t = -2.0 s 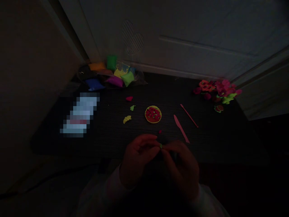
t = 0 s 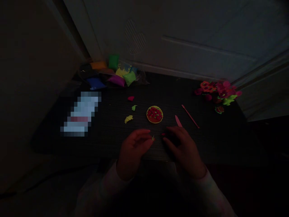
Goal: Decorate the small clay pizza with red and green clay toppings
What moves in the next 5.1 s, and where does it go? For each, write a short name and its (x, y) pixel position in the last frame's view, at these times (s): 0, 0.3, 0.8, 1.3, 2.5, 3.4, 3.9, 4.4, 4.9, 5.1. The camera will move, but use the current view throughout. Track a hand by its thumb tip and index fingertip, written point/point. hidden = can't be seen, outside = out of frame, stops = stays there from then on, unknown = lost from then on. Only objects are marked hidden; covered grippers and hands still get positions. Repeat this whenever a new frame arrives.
tiny green clay bit: (153, 138) (153, 138) (164, 147) (170, 162) (172, 169) (169, 165) (164, 150) (162, 139) (159, 133) (155, 132)
tiny red clay ball: (163, 134) (162, 135) (168, 150) (176, 168) (179, 176) (175, 168) (169, 152) (165, 140) (162, 132) (158, 131)
left hand: (152, 139)/(148, 131) (152, 139)/(149, 131) (161, 149)/(158, 137) (170, 165)/(165, 151) (173, 174)/(165, 154) (168, 166)/(168, 166) (164, 152)/(163, 150) (161, 143)/(164, 141) (158, 137)/(156, 130) (158, 137)/(154, 123)
right hand: (165, 138)/(165, 129) (164, 137)/(163, 134) (171, 156)/(169, 152) (178, 172)/(179, 170) (177, 178)/(185, 168) (173, 172)/(180, 165) (168, 157)/(173, 151) (165, 146)/(167, 141) (163, 137)/(163, 132) (159, 137)/(158, 129)

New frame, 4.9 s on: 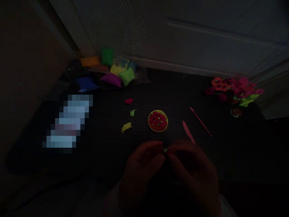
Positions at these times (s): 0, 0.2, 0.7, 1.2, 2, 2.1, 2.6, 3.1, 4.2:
small clay pizza: (158, 121) (158, 121) (158, 121) (158, 121) (160, 123) (161, 127) (163, 135) stops
tiny green clay bit: (165, 150) (159, 149) (159, 155) (165, 150) (179, 149) (180, 149) hidden hidden hidden
tiny red clay ball: (169, 150) (163, 149) (163, 155) (168, 148) (180, 146) (181, 147) (180, 143) (171, 123) hidden
left hand: (163, 155)/(161, 145) (164, 157)/(158, 138) (158, 159)/(158, 140) (148, 145)/(148, 124) (161, 134)/(159, 105) (163, 138)/(159, 108) (164, 146)/(158, 119) stops
right hand: (170, 156)/(170, 151) (165, 155)/(164, 146) (166, 162)/(166, 144) (171, 154)/(171, 139) (184, 151)/(185, 138) (185, 152)/(185, 138) (185, 147)/(184, 134) (175, 127)/(168, 117) (173, 128)/(163, 120)

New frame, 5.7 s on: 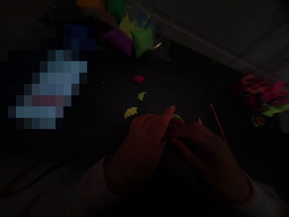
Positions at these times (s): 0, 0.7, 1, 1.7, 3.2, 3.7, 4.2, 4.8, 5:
red clay lump: (139, 80) (139, 80) (139, 80) (139, 80) (139, 80) (140, 78) (158, 91) (178, 197) (177, 207)
yellow clay scrap: (131, 112) (131, 112) (131, 112) (131, 112) (122, 101) stops
left hand: (164, 139)/(176, 110) (166, 139)/(178, 111) (165, 138)/(177, 111) (157, 138)/(171, 130) (128, 107)/(127, 94) (144, 76)/(142, 70) (167, 97)/(160, 88) (183, 195)/(174, 175) (184, 200)/(170, 180)
right hand: (175, 142)/(170, 139) (172, 141)/(166, 137) (172, 141)/(166, 135) (182, 160)/(175, 149) (174, 146)/(182, 135) (174, 142)/(180, 132) (177, 141)/(184, 129) (183, 200)/(175, 196) (178, 206)/(171, 201)

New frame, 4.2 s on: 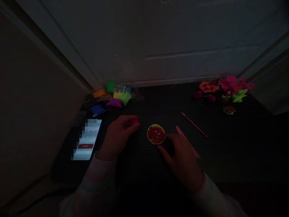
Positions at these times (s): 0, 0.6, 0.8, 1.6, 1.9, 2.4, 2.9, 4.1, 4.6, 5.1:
red clay lump: (135, 122) (159, 181) (158, 186) (137, 161) (140, 145) (136, 136) (136, 136) (132, 140) stops
small red clay bit: hidden hidden hidden (181, 172) (180, 156) (171, 148) (169, 152) (161, 162) (159, 164) (158, 164)
left hand: (140, 124)/(138, 120) (162, 179)/(157, 168) (161, 180)/(154, 172) (142, 156)/(141, 153) (141, 147)/(142, 140) (138, 138)/(141, 133) (137, 138)/(138, 132) (160, 165)/(163, 160) (160, 168)/(162, 169) (158, 165)/(161, 167)
right hand: (161, 148)/(163, 138) (165, 184)/(157, 180) (162, 188)/(155, 183) (187, 175)/(188, 172) (177, 162)/(177, 155) (175, 153)/(169, 147) (171, 155)/(167, 151) (161, 167)/(162, 161) (158, 167)/(159, 162) (158, 171)/(160, 163)

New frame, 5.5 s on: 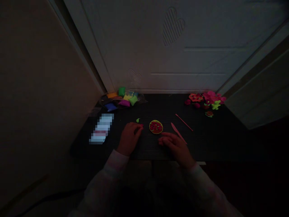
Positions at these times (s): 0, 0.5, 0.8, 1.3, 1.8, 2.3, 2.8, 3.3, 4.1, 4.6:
left hand: (143, 129)/(144, 129) (143, 128)/(144, 127) (143, 126)/(143, 122) (158, 133)/(152, 117) (158, 133)/(155, 113) (151, 128)/(156, 108) (158, 129)/(153, 110) (155, 128)/(153, 108) (140, 121)/(138, 114) (142, 125)/(141, 123)
right hand: (164, 138)/(162, 135) (162, 142)/(165, 143) (164, 137)/(162, 136) (162, 141)/(164, 140) (164, 138)/(165, 138) (162, 138)/(161, 140) (160, 141)/(158, 139) (162, 148)/(160, 138) (163, 152)/(160, 143) (166, 149)/(162, 139)

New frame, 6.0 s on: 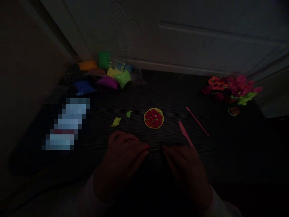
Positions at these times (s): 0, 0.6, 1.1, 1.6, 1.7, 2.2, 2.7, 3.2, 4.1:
red clay lump: (147, 147) (136, 129) (131, 125) stops
left hand: (146, 151)/(150, 147) (136, 133)/(137, 132) (122, 132)/(121, 126) (123, 142)/(126, 139) (136, 149)/(140, 147) (147, 152)/(150, 152) stops
right hand: (166, 155)/(161, 148) (165, 155)/(163, 155) (167, 159)/(164, 158) (179, 158)/(169, 152) (175, 160)/(170, 156) (171, 155)/(164, 147) (166, 157)/(165, 156) (167, 157)/(166, 156) (165, 157)/(162, 155)

